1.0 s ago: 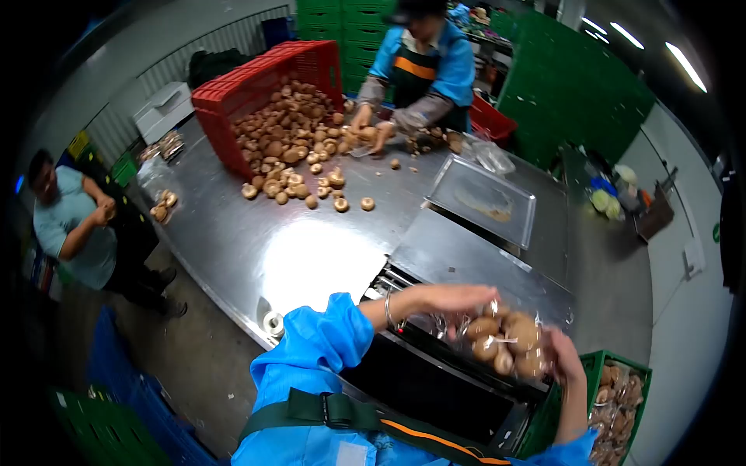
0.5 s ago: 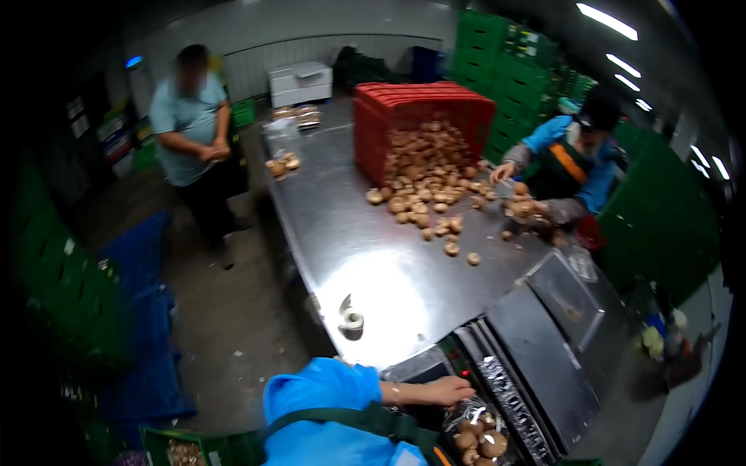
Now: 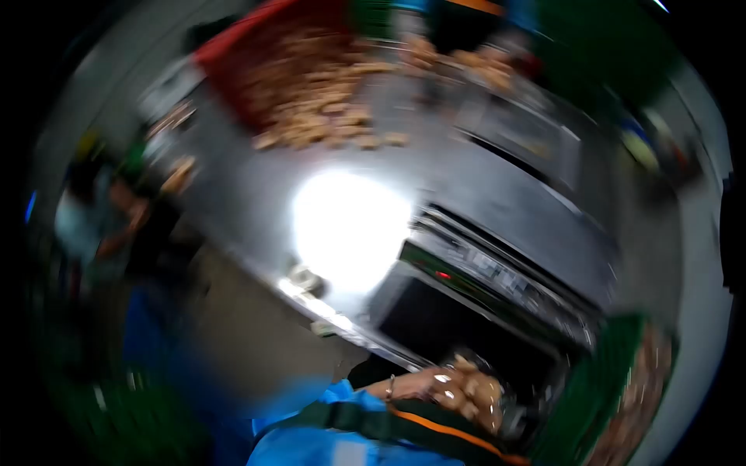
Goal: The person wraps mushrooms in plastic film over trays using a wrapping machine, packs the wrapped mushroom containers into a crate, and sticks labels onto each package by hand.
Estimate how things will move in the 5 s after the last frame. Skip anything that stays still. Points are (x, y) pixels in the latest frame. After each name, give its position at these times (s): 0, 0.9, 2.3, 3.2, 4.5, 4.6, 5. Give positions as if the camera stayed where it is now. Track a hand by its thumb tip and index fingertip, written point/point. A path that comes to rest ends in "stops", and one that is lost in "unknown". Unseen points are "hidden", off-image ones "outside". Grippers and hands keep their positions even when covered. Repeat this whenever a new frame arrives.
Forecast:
film-wrapped tray of mushrooms: (469, 394) outside (606, 452) hidden (642, 411) stops
clear tray of brown mushrooms: (484, 66) (484, 66) (484, 66) (515, 112) (577, 246) (572, 240) (559, 236)
left hand: (449, 399)/(456, 393) (612, 433)/(624, 438) (608, 411)/(618, 407) (372, 247)/(381, 242) (579, 228)/(586, 218) (568, 216)/(572, 202) (544, 221)/(549, 204)
right hand: (528, 391)/(512, 386) outside (612, 452)/(623, 459) (542, 130)/(540, 130) (595, 249)/(599, 233) (591, 240)/(598, 221) (567, 251)/(576, 222)

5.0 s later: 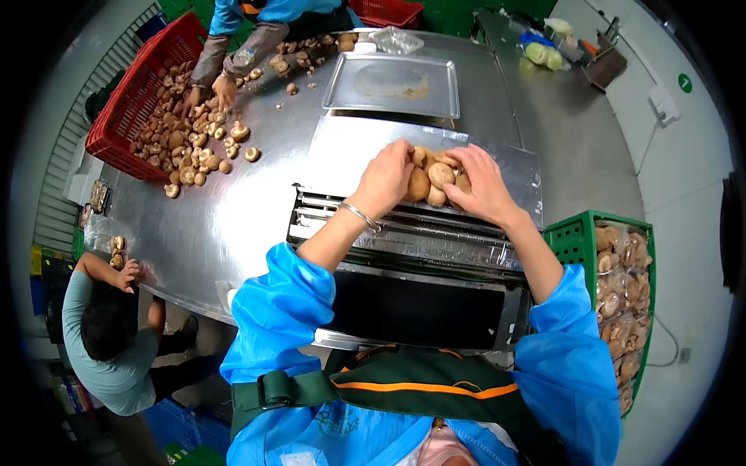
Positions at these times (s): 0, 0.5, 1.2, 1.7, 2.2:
clear tray of brown mushrooms: (435, 176) (437, 178) (437, 178) (434, 174) (405, 312)
clear plastic wrapping film: (431, 239) (429, 247) (423, 186) (430, 177) (399, 309)
left hand: (412, 167)/(411, 148) (345, 227)/(327, 217) (294, 103)/(300, 124) (409, 135)/(420, 152) (350, 289)/(366, 304)
right hand: (452, 188)/(451, 153) (524, 251)/(536, 255) (614, 156)/(605, 145) (484, 150)/(469, 167) (419, 265)/(411, 273)

